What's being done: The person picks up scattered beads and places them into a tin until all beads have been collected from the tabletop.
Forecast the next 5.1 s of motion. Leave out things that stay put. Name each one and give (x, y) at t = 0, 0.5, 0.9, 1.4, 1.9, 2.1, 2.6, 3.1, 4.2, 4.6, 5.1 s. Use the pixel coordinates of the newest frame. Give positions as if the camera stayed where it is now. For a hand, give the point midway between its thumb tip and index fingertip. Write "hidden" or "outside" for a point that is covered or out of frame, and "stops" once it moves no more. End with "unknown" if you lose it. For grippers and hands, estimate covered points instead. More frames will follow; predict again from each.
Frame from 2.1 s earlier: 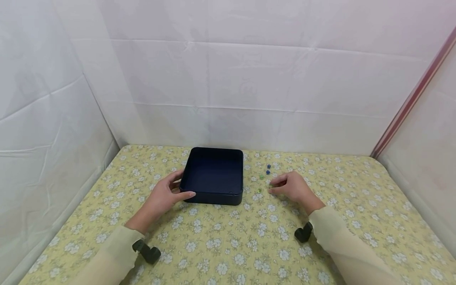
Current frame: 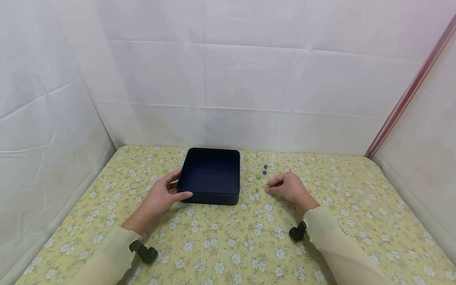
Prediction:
yellow-green bead: (267, 187) (267, 186) (267, 184) (260, 180) (252, 177) (250, 175) (240, 171) (232, 168) (215, 163) (210, 162) (206, 162)
right hand: (260, 186) (260, 186) (259, 184) (253, 181) (244, 176) (242, 175) (233, 172) (226, 169) (210, 164) (205, 163) (201, 163)

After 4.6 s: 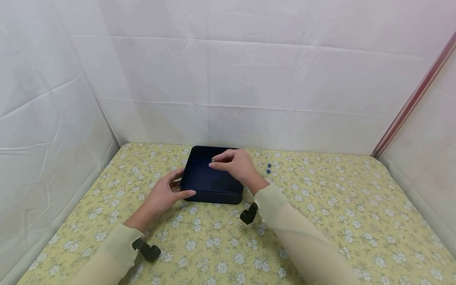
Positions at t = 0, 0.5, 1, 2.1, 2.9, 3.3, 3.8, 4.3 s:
yellow-green bead: (213, 161) (210, 161) (207, 163) (206, 167) (207, 169) (207, 170) (209, 171) (215, 187)
right hand: (208, 162) (205, 162) (202, 164) (201, 168) (203, 170) (203, 171) (204, 172) (207, 164)

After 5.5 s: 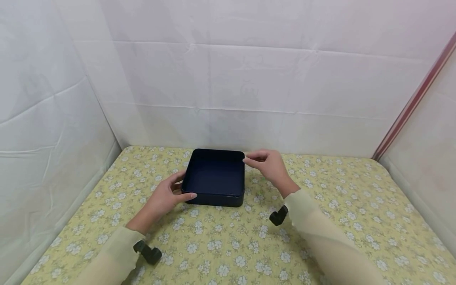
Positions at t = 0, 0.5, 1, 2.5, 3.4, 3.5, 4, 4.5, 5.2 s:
right hand: (240, 158) (256, 158) (261, 164) (261, 174) stops

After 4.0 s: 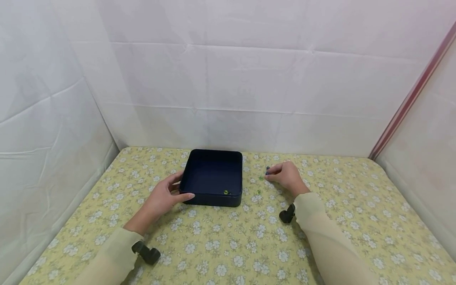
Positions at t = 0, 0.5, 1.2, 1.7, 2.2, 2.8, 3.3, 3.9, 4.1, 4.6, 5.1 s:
dark blue bead: (267, 173) (267, 172) (266, 172) (256, 169) (245, 166) (234, 163) (226, 162) (218, 161) (216, 161) (210, 163) (208, 163)
right hand: (260, 174) (260, 174) (258, 172) (248, 170) (239, 167) (228, 165) (220, 164) (213, 163) (210, 163) (205, 164) (202, 165)

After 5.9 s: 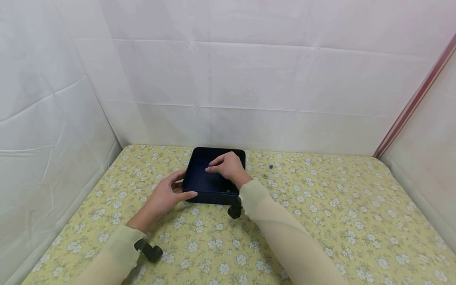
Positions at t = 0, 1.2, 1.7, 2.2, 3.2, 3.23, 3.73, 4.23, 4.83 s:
dark blue bead: (209, 165) (210, 170) (234, 191) stops
right hand: (204, 167) (205, 171) (208, 167) (217, 159) (249, 154) (250, 154) (261, 156) (263, 161) (263, 165)

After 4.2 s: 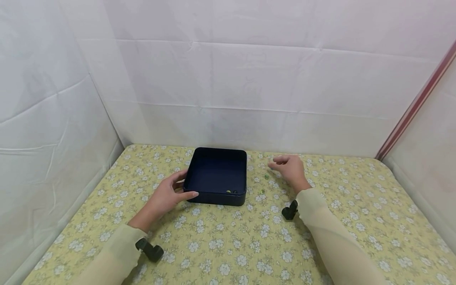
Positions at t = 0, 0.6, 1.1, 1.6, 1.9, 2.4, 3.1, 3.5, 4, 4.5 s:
teal blue bead: (272, 167) (272, 167) (272, 167) (272, 166) (272, 166) (272, 166) (269, 163) (265, 161) (259, 159) (253, 158)
right hand: (264, 162) (264, 166) (265, 166) (265, 167) (265, 167) (265, 167) (262, 165) (258, 163) (251, 161) (246, 160)

